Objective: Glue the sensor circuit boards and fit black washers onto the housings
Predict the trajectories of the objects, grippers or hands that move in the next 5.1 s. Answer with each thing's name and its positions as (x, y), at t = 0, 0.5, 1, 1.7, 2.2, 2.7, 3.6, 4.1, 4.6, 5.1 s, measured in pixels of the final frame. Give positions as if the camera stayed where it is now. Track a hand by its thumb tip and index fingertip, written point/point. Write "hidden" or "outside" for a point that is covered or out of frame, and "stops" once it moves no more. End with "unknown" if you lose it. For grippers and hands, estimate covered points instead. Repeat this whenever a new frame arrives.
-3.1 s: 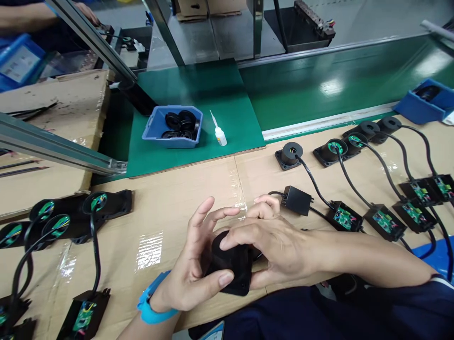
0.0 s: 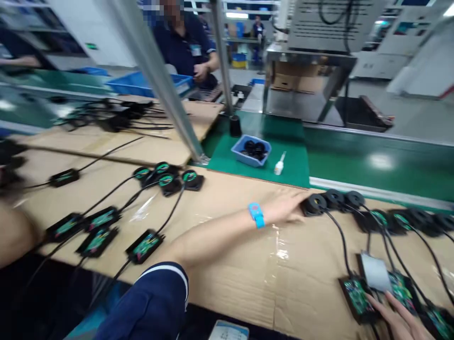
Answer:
black sensor housing with green board and cable: (169, 184) (169, 184) (169, 184) (162, 186) (167, 189) (175, 197) (204, 210) (230, 232) (240, 233) (240, 233)
black sensor housing with green board and cable: (192, 179) (192, 179) (192, 179) (192, 179) (188, 180) (192, 182) (216, 192) (245, 210) stops
left hand: (303, 223)/(312, 195) (76, 261)/(71, 250) (59, 286)/(81, 276) (148, 192)/(153, 182) (169, 195)/(173, 184) (177, 213)/(190, 182) (210, 223)/(216, 194) (228, 251)/(236, 195) (240, 201)/(241, 174) (259, 149)/(260, 141)

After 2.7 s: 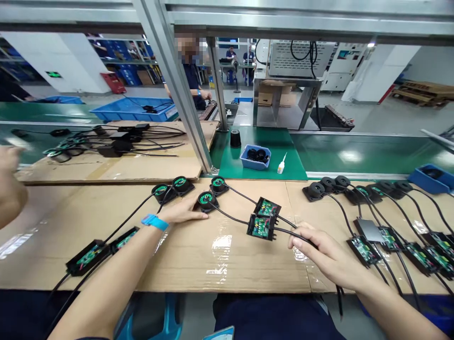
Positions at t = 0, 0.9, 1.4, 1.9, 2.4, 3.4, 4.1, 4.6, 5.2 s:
black sensor housing with green board and cable: (206, 201) (234, 207) (258, 222) (266, 221) (266, 221) (266, 221) (266, 221) (266, 221) (267, 228)
black sensor housing with green board and cable: (219, 186) (242, 190) (263, 205) (267, 202) stops
black slotted washer: hidden hidden hidden hidden hidden (236, 204) (243, 235) (241, 232) (239, 229)
white glue bottle with long nozzle: (281, 167) (281, 167) (281, 167) (281, 167) (281, 167) (300, 189) (296, 194) (295, 183) (310, 194)
left hand: (207, 216)/(211, 189) (237, 220)/(235, 196) (259, 239)/(256, 192) (262, 195)/(257, 174) (262, 155)/(262, 148) (241, 195)/(241, 198) (242, 242)/(249, 227) (273, 228)/(267, 212) (272, 235)/(272, 229)
right hand: (292, 240)/(289, 252) (349, 247)/(335, 247) (351, 250)/(350, 238) (324, 220)/(326, 207) (293, 171)/(293, 167) (293, 190)/(292, 191) (297, 190)/(293, 192) (298, 175)/(288, 177) (315, 186)/(306, 188)

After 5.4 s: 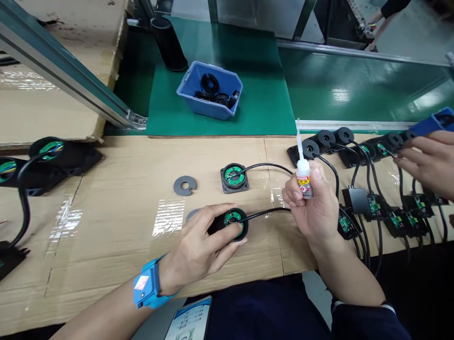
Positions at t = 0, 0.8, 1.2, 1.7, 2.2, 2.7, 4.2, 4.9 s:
black sensor housing with green board and cable: (231, 225) (225, 239) (226, 243) (227, 243) (227, 242) (228, 239) (244, 239) (244, 239)
black sensor housing with green board and cable: (234, 178) (234, 178) (234, 178) (234, 178) (234, 178) (234, 178) (234, 178) (223, 207)
white glue bottle with long nozzle: (304, 178) (303, 211) (292, 221) (288, 228) (286, 232) (310, 225) (304, 191) (299, 192)
left hand: (239, 235)/(237, 228) (236, 248)/(224, 230) (236, 252)/(229, 234) (236, 254)/(227, 234) (237, 254)/(226, 230) (237, 255)/(226, 220) (237, 235)/(225, 199) (227, 210)/(228, 190)
right hand: (315, 165)/(305, 176) (288, 209)/(285, 213) (264, 225)/(279, 229) (256, 235)/(273, 233) (252, 238)/(272, 233) (288, 232)/(287, 223) (299, 179)/(296, 194) (286, 188)/(284, 187)

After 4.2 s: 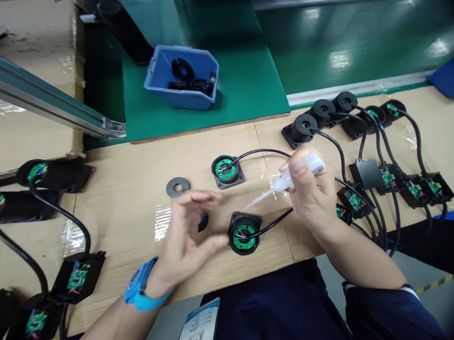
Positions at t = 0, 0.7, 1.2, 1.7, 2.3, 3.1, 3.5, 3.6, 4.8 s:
black sensor housing with green board and cable: (227, 171) (213, 203) (215, 208) (216, 209) (224, 200) (229, 203) (229, 202) (229, 202) (227, 187)
white glue bottle with long nozzle: (299, 174) (290, 175) (276, 187) (277, 192) (280, 172) (267, 181) (268, 185) (267, 187) (248, 99)
left hand: (233, 232)/(214, 196) (220, 206)/(216, 186) (223, 212)/(223, 187) (227, 215)/(223, 187) (231, 216)/(224, 183) (235, 218)/(229, 185) (234, 216)/(229, 185) (234, 216)/(230, 185) (183, 232)/(191, 221)
right hand: (289, 161)/(290, 179) (273, 175)/(274, 174) (244, 196)/(261, 189) (239, 203)/(258, 190) (262, 177)/(265, 173) (234, 195)/(252, 182) (237, 201)/(255, 186) (237, 204)/(255, 188) (239, 105)/(245, 91)

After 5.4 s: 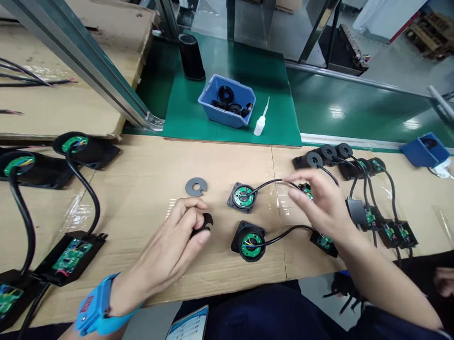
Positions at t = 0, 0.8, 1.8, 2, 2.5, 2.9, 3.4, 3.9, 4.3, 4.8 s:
black sensor housing with green board and cable: (243, 196) (243, 196) (243, 196) (243, 196) (243, 196) (243, 196) (243, 196) (243, 196) (243, 196) (242, 206)
black slotted washer: (203, 224) (243, 244) (257, 241) stops
left hand: (208, 231)/(202, 232) (259, 260)/(247, 255) (266, 256)/(266, 228) (265, 255)/(265, 228) (262, 259)/(263, 230) (248, 238)/(261, 226) (266, 229)/(267, 220) (251, 243)/(264, 235) (250, 241)/(264, 230) (248, 216)/(251, 202)
right hand: (286, 189)/(285, 177) (298, 192)/(306, 206) (276, 243)/(274, 240) unknown

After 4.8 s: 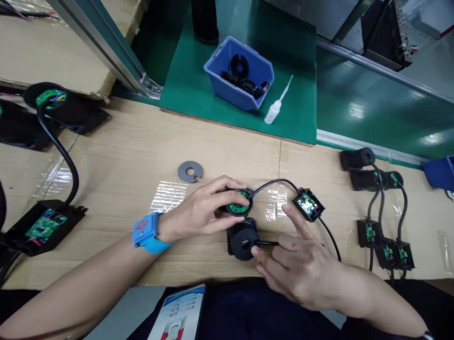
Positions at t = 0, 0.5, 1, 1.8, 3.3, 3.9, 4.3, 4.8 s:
black slotted washer: (190, 171) (190, 171) (190, 171) (191, 172) (243, 205) stops
left hand: (243, 215)/(248, 201) (243, 215)/(247, 197) (245, 215)/(247, 203) (188, 180)/(194, 171) (250, 216)/(252, 190) (240, 203)/(257, 198) stops
right hand: (262, 262)/(257, 254) (260, 255)/(265, 255) (262, 255)/(266, 259) (264, 254)/(260, 256) (256, 222)/(252, 208) (256, 218)/(252, 211) (259, 216)/(253, 207) (281, 226)/(264, 219)

